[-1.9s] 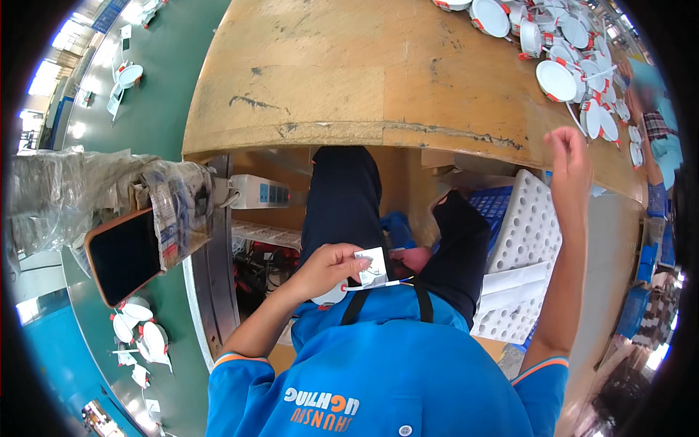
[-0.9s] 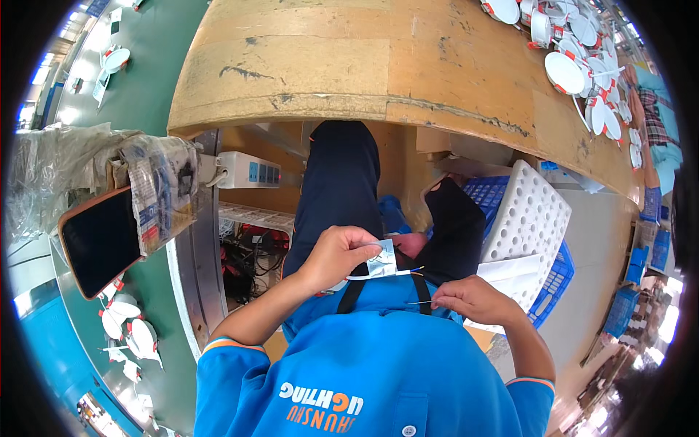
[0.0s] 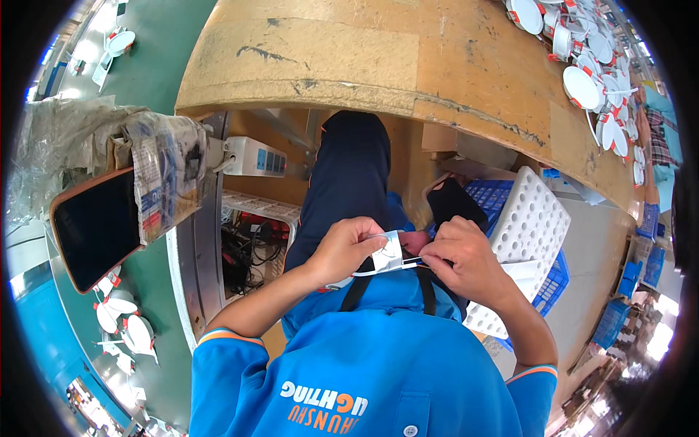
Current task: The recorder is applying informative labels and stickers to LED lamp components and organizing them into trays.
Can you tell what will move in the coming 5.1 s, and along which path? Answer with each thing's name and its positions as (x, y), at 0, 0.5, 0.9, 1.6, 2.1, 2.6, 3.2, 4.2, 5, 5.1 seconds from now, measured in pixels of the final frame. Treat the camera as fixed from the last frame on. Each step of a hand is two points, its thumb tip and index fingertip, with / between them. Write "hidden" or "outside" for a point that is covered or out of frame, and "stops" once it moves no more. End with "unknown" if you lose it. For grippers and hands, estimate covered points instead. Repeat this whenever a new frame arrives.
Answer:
thin metal pick tool: (416, 259) (404, 260) (403, 261) hidden hidden hidden (388, 250) hidden hidden hidden
left hand: (383, 241)/(382, 243) (382, 239)/(381, 241) (382, 241)/(380, 244) (377, 232)/(376, 236) (369, 224)/(372, 222) (369, 266)/(364, 213) (371, 267)/(369, 218) (379, 240)/(380, 245) stops
right hand: (430, 259)/(430, 257) (415, 261)/(417, 257) (412, 261)/(413, 260) (404, 254)/(412, 251) (400, 256)/(408, 254) (397, 255)/(403, 251) (395, 250)/(403, 247) (404, 258)/(408, 254) (409, 259)/(408, 257) (410, 259)/(408, 257)

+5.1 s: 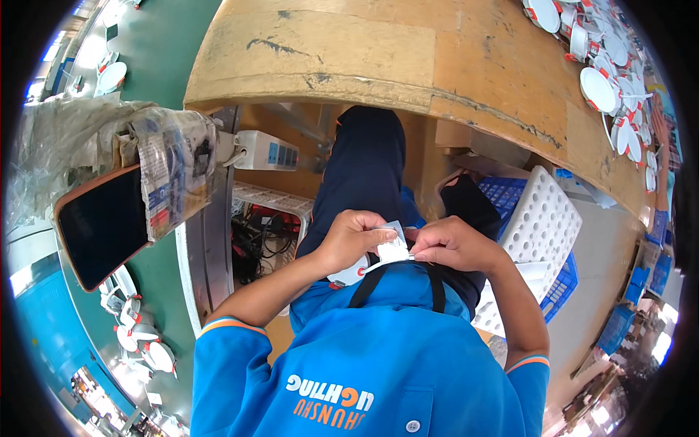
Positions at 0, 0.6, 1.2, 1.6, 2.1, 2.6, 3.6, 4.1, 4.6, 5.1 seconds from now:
white LED downlight with labeled cable: (348, 270) (351, 271) (339, 267) (342, 265) (349, 262) (351, 264) (356, 257) (343, 245) stops
left hand: (394, 234)/(395, 238) (397, 238)/(397, 241) (363, 187)/(379, 208) (395, 253)/(390, 249) (407, 230)/(407, 234) (403, 227)/(403, 229) (372, 190)/(372, 196) (428, 231)/(404, 235) (429, 216)/(408, 222) (431, 218)/(405, 225)
right hand: (421, 258)/(419, 256) (424, 263)/(420, 260) (427, 279)/(427, 277) (421, 261)/(419, 260) (430, 253)/(433, 251) (428, 258)/(432, 255) (433, 264)/(437, 261) (430, 263)/(433, 261) (431, 256)/(435, 254) (428, 257)/(433, 254)

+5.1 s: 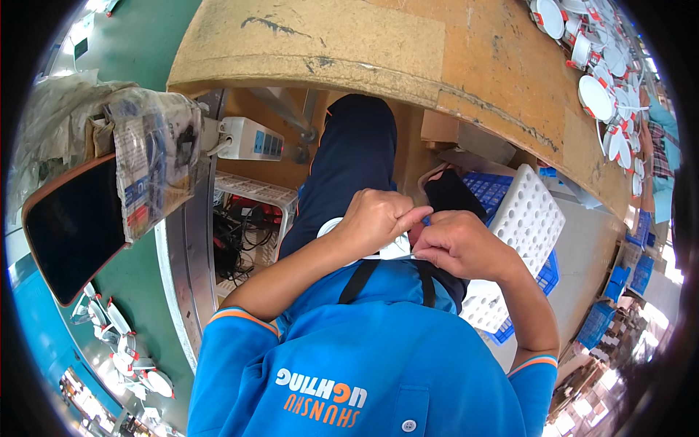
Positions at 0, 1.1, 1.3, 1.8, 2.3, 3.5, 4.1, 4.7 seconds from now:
white LED downlight with labeled cable: (337, 240) (350, 244) (352, 244) (356, 245) (362, 252) (359, 252) (362, 252) (353, 250)
thin metal pick tool: hidden hidden hidden hidden (482, 218) (431, 235) (450, 229) (493, 222)
left hand: (425, 214)/(398, 220) (429, 211)/(410, 221) (428, 211)/(411, 221) (426, 202)/(410, 215) (414, 180)/(400, 206) (409, 229)/(408, 235) (393, 227)/(393, 236) (379, 247)/(379, 237)
right hand: (423, 254)/(427, 251) (440, 253)/(448, 251) (443, 250)/(451, 248) (465, 246)/(471, 243) (453, 255)/(460, 232) (425, 256)/(431, 259) (440, 247)/(438, 252) (504, 235)/(485, 239)

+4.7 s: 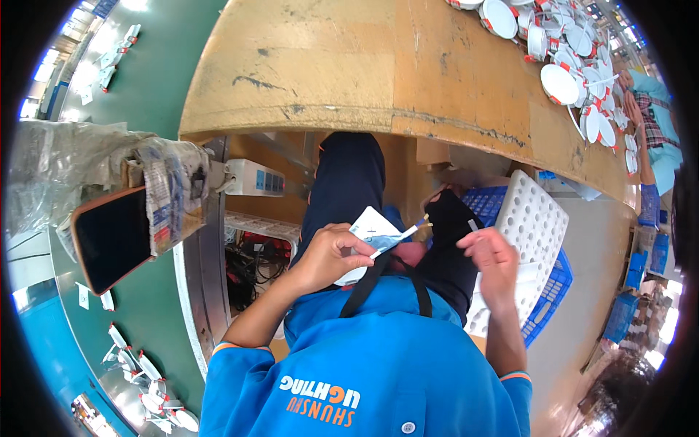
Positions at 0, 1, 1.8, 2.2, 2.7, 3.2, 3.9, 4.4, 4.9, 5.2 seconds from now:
white LED downlight with labeled cable: (347, 269) (377, 276) (379, 264) (383, 237) (364, 127) (386, 64) (386, 73) (382, 80) (376, 84) (371, 85)
thin metal pick tool: (474, 227) (508, 93) (508, 93) (508, 93) (508, 93) (508, 93) (508, 93) (508, 93) (489, 128) (472, 157)
left hand: (370, 264)/(369, 255) (347, 246)/(354, 232) (345, 215)/(347, 203) (377, 243)/(359, 201) (375, 137)/(373, 106) (377, 58)/(366, 34) (415, 145)/(422, 154) (417, 149)/(422, 160) (419, 145)/(425, 150) (413, 134)/(422, 143)
right hand: (480, 236)/(464, 243) (380, 257)/(379, 253) (385, 239)/(392, 243) (403, 230)/(403, 228) (497, 191)/(490, 158) (445, 171)/(426, 186) (444, 188)/(425, 197) (515, 96)/(519, 81) (507, 97)/(509, 98) (486, 171)/(485, 171)

